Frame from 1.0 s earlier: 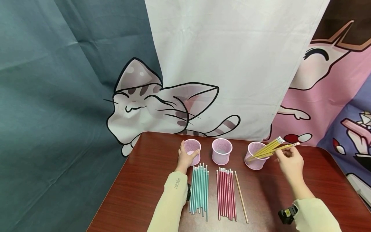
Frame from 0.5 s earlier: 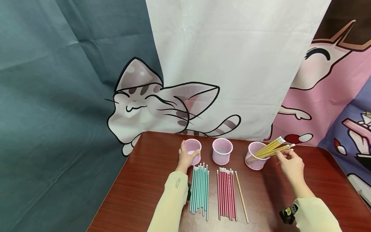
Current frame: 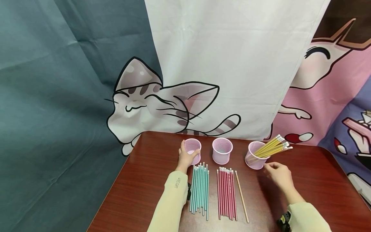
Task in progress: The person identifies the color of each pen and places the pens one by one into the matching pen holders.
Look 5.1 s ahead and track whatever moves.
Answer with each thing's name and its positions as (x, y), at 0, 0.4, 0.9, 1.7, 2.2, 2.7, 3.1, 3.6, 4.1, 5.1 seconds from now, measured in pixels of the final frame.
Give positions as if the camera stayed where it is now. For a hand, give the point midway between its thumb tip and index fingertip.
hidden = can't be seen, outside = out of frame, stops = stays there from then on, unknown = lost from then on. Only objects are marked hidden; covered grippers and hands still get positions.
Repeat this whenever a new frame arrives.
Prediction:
yellow pencil: (242, 197) (242, 197) (242, 197) (242, 196) (244, 196) (250, 186) (257, 177) (260, 170) (262, 167) (276, 152)
right hand: (266, 167) (248, 182) (242, 188) (240, 190) (243, 190) (248, 179) (255, 168) (261, 162) (265, 161) (283, 150)

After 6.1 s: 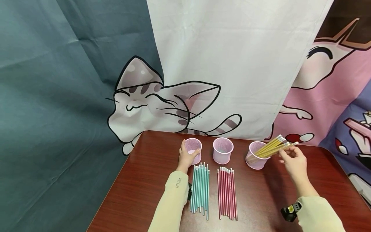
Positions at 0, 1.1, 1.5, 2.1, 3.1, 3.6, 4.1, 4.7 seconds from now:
red pencil: (235, 195) (235, 195) (235, 195) (235, 195) (240, 196) (245, 192) (247, 179) (247, 166)
right hand: (283, 151) (255, 175) (240, 183) (237, 185) (237, 187) (242, 183) (247, 170) (251, 159)

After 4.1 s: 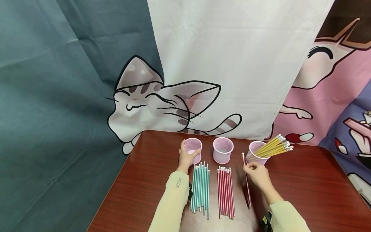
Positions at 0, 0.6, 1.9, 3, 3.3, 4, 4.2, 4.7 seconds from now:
red pencil: (247, 179) (247, 166) (244, 141) (232, 145) stops
right hand: (247, 170) (251, 159) (247, 137) (241, 149) (238, 161) (234, 181) stops

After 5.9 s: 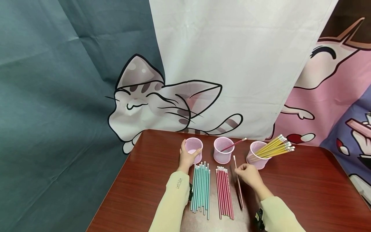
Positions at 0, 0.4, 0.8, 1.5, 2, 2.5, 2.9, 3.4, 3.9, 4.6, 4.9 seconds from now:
red pencil: (238, 181) (240, 173) (240, 168) (240, 155) (245, 141) (241, 143) (238, 146) (234, 147) stops
right hand: (238, 173) (241, 165) (241, 161) (246, 150) (252, 139) (249, 141) (246, 144) (247, 145) (237, 165) (230, 185) (231, 186)

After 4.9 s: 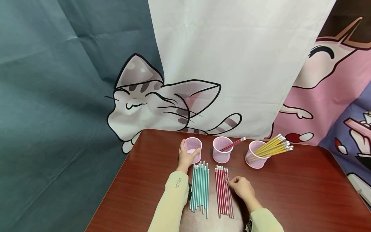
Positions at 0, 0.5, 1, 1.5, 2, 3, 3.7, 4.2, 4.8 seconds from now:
red pencil: (230, 193) (232, 194) (234, 194) (236, 191) (237, 179) (238, 160) (242, 141) (239, 143) (235, 146)
right hand: (230, 185) (230, 185) (231, 186) (233, 183) (237, 171) (241, 155) (249, 139) (247, 142) (240, 146)

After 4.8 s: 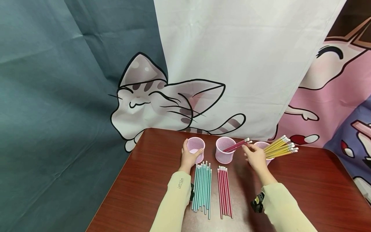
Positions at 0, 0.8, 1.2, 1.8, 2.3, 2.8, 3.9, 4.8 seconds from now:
red pencil: (230, 193) (230, 193) (230, 193) (230, 193) (229, 193) (230, 193) (234, 193) (237, 175)
right hand: (244, 147) (240, 162) (234, 174) (231, 183) (230, 184) (231, 185) (232, 185) (238, 168)

